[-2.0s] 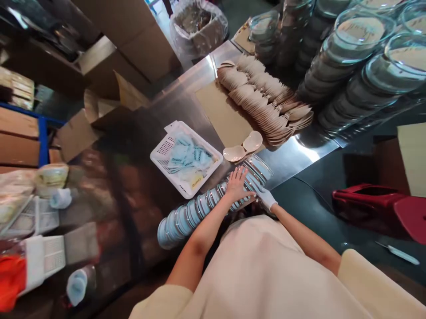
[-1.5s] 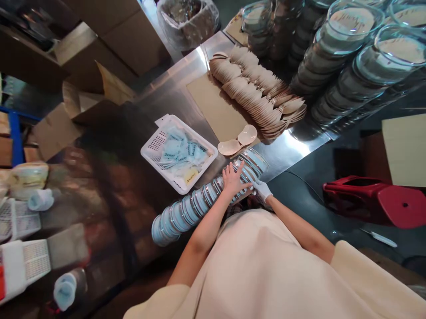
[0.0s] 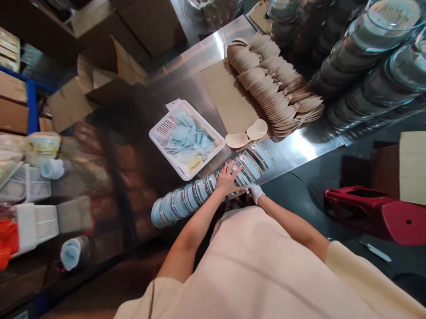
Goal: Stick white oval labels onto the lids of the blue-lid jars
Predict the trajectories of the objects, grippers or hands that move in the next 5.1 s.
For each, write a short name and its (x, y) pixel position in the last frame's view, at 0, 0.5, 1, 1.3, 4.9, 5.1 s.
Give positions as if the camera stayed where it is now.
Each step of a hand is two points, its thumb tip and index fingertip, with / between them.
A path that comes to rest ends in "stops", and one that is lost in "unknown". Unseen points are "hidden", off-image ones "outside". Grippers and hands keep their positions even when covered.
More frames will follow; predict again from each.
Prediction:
left hand: (245, 188)/(241, 167) (243, 184)/(232, 160) (242, 186)/(230, 159) (230, 198)/(229, 174) (212, 200)/(203, 177) (202, 204)/(195, 180)
right hand: (244, 186)/(247, 188) (248, 185)/(249, 190) (227, 162)/(233, 167) (241, 194)/(244, 196) unknown

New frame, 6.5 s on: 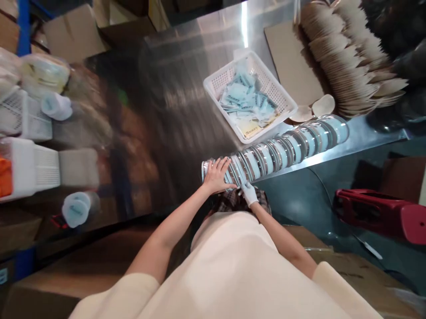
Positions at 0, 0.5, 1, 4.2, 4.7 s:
clear oval jar with blue lid: (206, 172) (206, 172) (206, 172) (212, 181) (210, 176)
left hand: (236, 185)/(231, 160) (230, 182)/(229, 162) (221, 187)/(222, 166) (219, 194)/(211, 166) (261, 182)/(258, 157)
right hand: (239, 182)/(238, 185) (229, 178)/(231, 183) unknown

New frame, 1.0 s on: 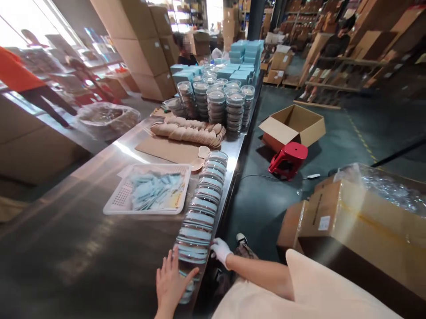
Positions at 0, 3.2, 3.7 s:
clear oval jar with blue lid: (178, 293) (177, 272) (171, 271)
left hand: (192, 264)/(174, 247) (198, 273)/(164, 262) (211, 218)/(193, 207)

